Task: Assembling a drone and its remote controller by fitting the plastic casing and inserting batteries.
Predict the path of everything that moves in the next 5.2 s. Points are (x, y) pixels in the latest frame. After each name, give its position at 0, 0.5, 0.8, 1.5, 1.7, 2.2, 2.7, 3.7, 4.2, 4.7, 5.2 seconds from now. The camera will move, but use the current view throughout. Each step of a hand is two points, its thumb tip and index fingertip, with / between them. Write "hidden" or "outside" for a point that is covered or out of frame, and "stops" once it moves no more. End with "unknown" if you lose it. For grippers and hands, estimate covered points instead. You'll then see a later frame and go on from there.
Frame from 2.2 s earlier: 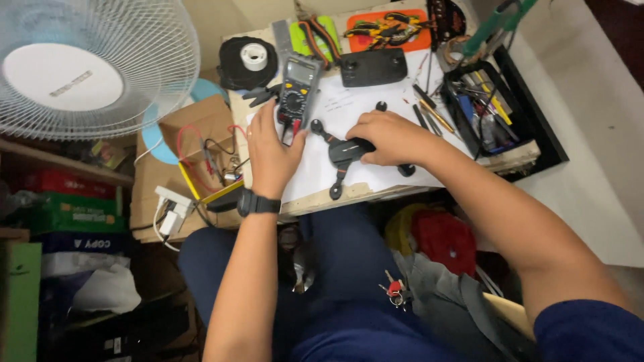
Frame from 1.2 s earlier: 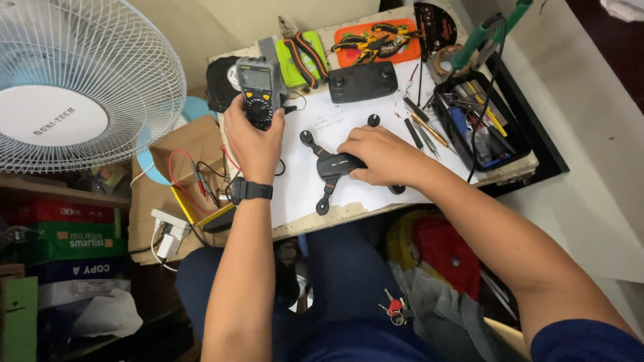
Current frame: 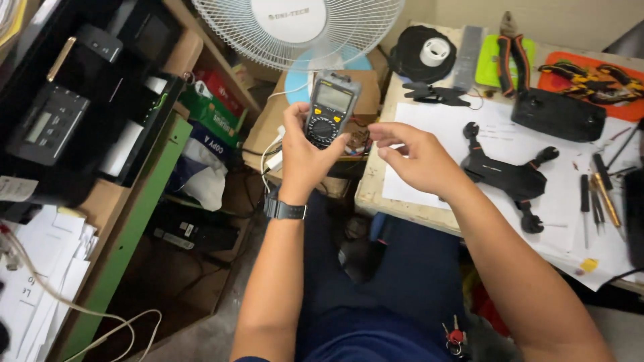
gray digital multimeter: (328, 112) (332, 119) (315, 132) (310, 141) (311, 142) (313, 140) (315, 141) (335, 134) (353, 140) (343, 144) (343, 144)
black drone body: (506, 176) (506, 176) (506, 176) (506, 176) (506, 176) (506, 176) (506, 176) (506, 176) (506, 176) (494, 176) (487, 156)
blue and white battery: hidden hidden hidden hidden hidden hidden hidden (369, 108) (477, 149) (552, 188) (641, 178)
blue and white battery: hidden hidden hidden hidden hidden hidden hidden hidden (485, 159) (560, 192) outside
left hand: (345, 137)/(305, 105) (333, 143)/(317, 113) (320, 155)/(301, 129) (318, 160)/(296, 138) (319, 160)/(297, 138) (323, 158)/(299, 138) (326, 158)/(302, 139) (326, 156)/(322, 122) (345, 155)/(352, 126) (470, 191)/(487, 165) (479, 179)/(488, 149)
right hand: (383, 152)/(371, 129) (385, 156)/(376, 147) (349, 134)/(344, 135) (346, 145)/(351, 141) (336, 148)/(348, 140) (334, 143)/(345, 139) (355, 145)/(360, 147) (363, 119)/(378, 123) (477, 148)/(457, 130) (556, 188)/(537, 165) (636, 178)/(635, 144)

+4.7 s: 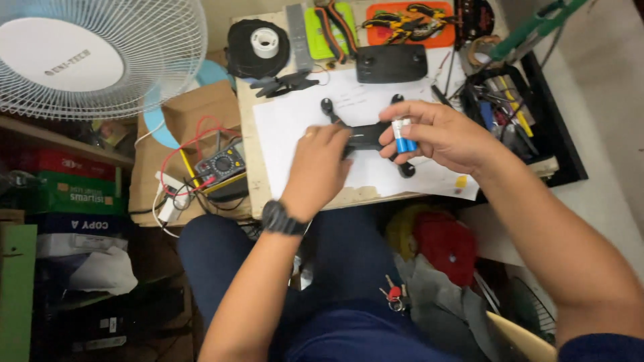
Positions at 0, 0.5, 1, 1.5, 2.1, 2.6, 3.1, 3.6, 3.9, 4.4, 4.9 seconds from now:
black drone body: (367, 137) (352, 121) (369, 129) (372, 132) (394, 125) (392, 113) stops
black remote controller: (391, 63) (391, 63) (391, 63) (379, 63) (367, 76) (281, 176) (271, 174) (269, 157) (265, 157) (260, 161) (260, 160)
blue and white battery: (399, 136) (445, 103) hidden hidden (405, 83) hidden hidden hidden hidden (311, 92) (311, 92)
blue and white battery: (409, 135) (451, 103) hidden hidden (409, 74) hidden hidden hidden hidden (334, 91) (334, 91)
left hand: (347, 162)/(349, 133) (351, 148)/(345, 118) (365, 146)/(374, 111) (359, 145)/(370, 116) (379, 143)/(372, 98) (301, 200)/(262, 155) (284, 197)/(244, 166) (293, 173)/(264, 151) stops
right hand: (404, 133)/(383, 118) (447, 103)/(436, 74) (387, 75)/(390, 51) (386, 87)/(380, 44) (374, 114)/(377, 47) (308, 138)/(299, 140) (307, 151)/(291, 144) (307, 151)/(289, 138) (303, 161)/(289, 154) (284, 188)/(273, 168) (285, 187)/(273, 167)

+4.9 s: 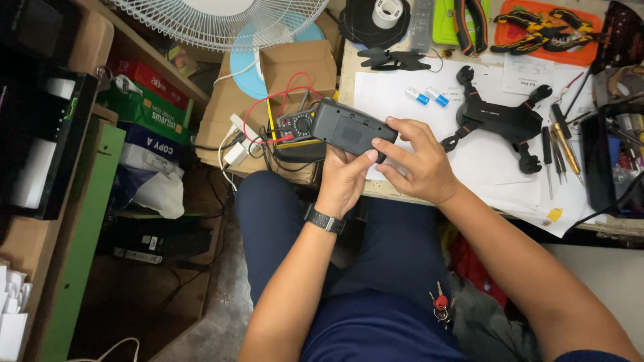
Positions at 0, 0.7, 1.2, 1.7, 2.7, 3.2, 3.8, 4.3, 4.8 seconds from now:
black battery cover: (351, 135) (357, 138) (359, 139) (403, 108) (395, 130) stops
blue and white battery: (417, 97) (417, 97) (417, 97) (417, 97) (417, 97) (417, 97) hidden hidden (497, 56)
blue and white battery: (437, 97) (437, 97) (437, 97) (437, 97) (437, 97) (437, 97) hidden hidden (530, 54)
left hand: (377, 151)/(352, 119) (385, 153)/(358, 126) (385, 155)/(363, 128) (384, 155)/(356, 124) (374, 150)/(350, 120) (375, 151)/(352, 120) stops
right hand: (377, 164)/(373, 140) (382, 139)/(377, 124) (384, 132)/(383, 130) (420, 107)/(428, 104) (397, 152)/(396, 151) (390, 152)/(394, 150) (423, 82)/(425, 72) (445, 77)/(444, 74) (448, 63)/(460, 34)

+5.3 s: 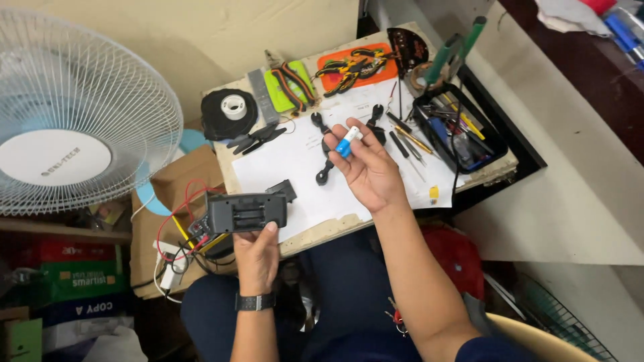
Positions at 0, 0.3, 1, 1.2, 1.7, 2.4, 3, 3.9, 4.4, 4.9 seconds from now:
black remote controller: (248, 212) (252, 211) (249, 212) (250, 214) (244, 206) (244, 200) (255, 207) (258, 204) (271, 206) (270, 204)
blue and white battery: (346, 140) (332, 152) (308, 181) (300, 189) (282, 210) (271, 225) (293, 198) (293, 204) (270, 210) (265, 226)
blue and white battery: (352, 144) (341, 156) (319, 187) (309, 195) (290, 219) (278, 230) (305, 203) (308, 204) (288, 208) (276, 223)
left hand: (274, 218)/(247, 203) (276, 216)/(249, 201) (278, 218)/(247, 202) (283, 214)/(251, 200) (281, 214)/(248, 198) (284, 219)/(251, 198) (283, 219)/(251, 205) (284, 220)/(254, 197) (296, 227)/(266, 195) (296, 226)/(272, 199)
right hand: (354, 142)/(348, 121) (343, 151)/(331, 127) (338, 150)/(298, 153) (324, 157)/(288, 161) (292, 193)/(266, 186) (273, 228)/(257, 204) (295, 199)/(284, 178) (291, 195)/(292, 184) (271, 206)/(270, 197) (263, 221)/(255, 218)

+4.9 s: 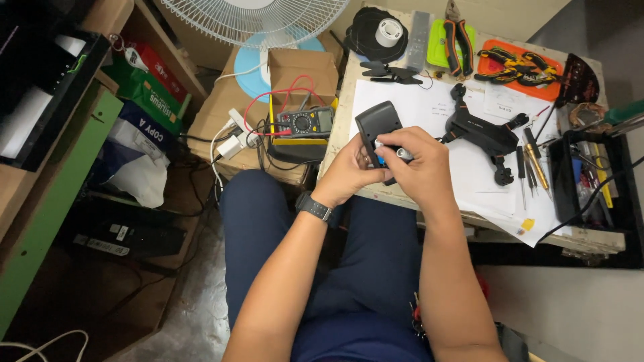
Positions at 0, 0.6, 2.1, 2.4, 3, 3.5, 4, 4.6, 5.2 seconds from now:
black remote controller: (382, 139) (379, 133) (375, 136) (374, 138) (380, 141) (381, 142) (365, 139) stops
blue and white battery: (379, 153) (378, 146) (368, 144) (368, 151) (370, 143) (372, 148) (353, 144) (360, 143) (359, 146)
blue and white battery: (404, 154) hidden (389, 147) (382, 150) (381, 144) (381, 146) (363, 142) stops
left hand: (393, 174)/(386, 136) (393, 166)/(382, 132) (370, 136)/(375, 125) (370, 137)/(375, 127) (382, 143)/(380, 132) (382, 144)/(380, 130) (368, 140)/(368, 129) (380, 147)/(367, 128) (372, 158)/(361, 129)
right hand: (379, 147)/(379, 139) (375, 157)/(374, 140) (391, 156)/(394, 152) (386, 162)/(387, 157) (388, 157)/(396, 147) (395, 149)/(402, 134) (392, 151)/(390, 131) (394, 143)/(392, 126) (411, 141)/(392, 128)

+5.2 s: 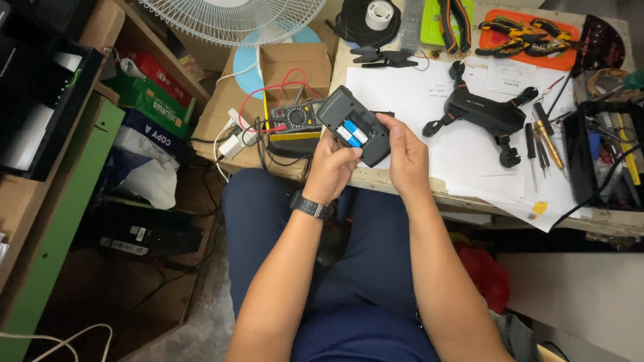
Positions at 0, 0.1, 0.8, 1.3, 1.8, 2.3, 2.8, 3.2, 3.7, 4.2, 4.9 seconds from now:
black remote controller: (355, 126) (356, 126) (374, 116) (330, 156) (326, 162) (336, 171) (389, 106) (374, 122) (382, 128) (379, 132) (379, 132)
left hand: (363, 148)/(352, 118) (363, 148)/(352, 117) (347, 143)/(340, 101) (272, 131)/(311, 117) (263, 133)/(307, 127) (288, 132)/(330, 125) (368, 158)/(349, 111) (333, 145)/(329, 108) (346, 119)/(353, 104) (343, 122)/(353, 113) (358, 130)/(353, 114)
right hand: (399, 127)/(380, 115) (399, 127)/(379, 115) (375, 142)/(404, 107) (390, 160)/(406, 115) (352, 183)/(362, 138) (364, 175)/(355, 140) (383, 140)/(400, 108) (437, 123)/(439, 91) (441, 122)/(427, 96) (428, 124)/(414, 107) (430, 123)/(411, 106)

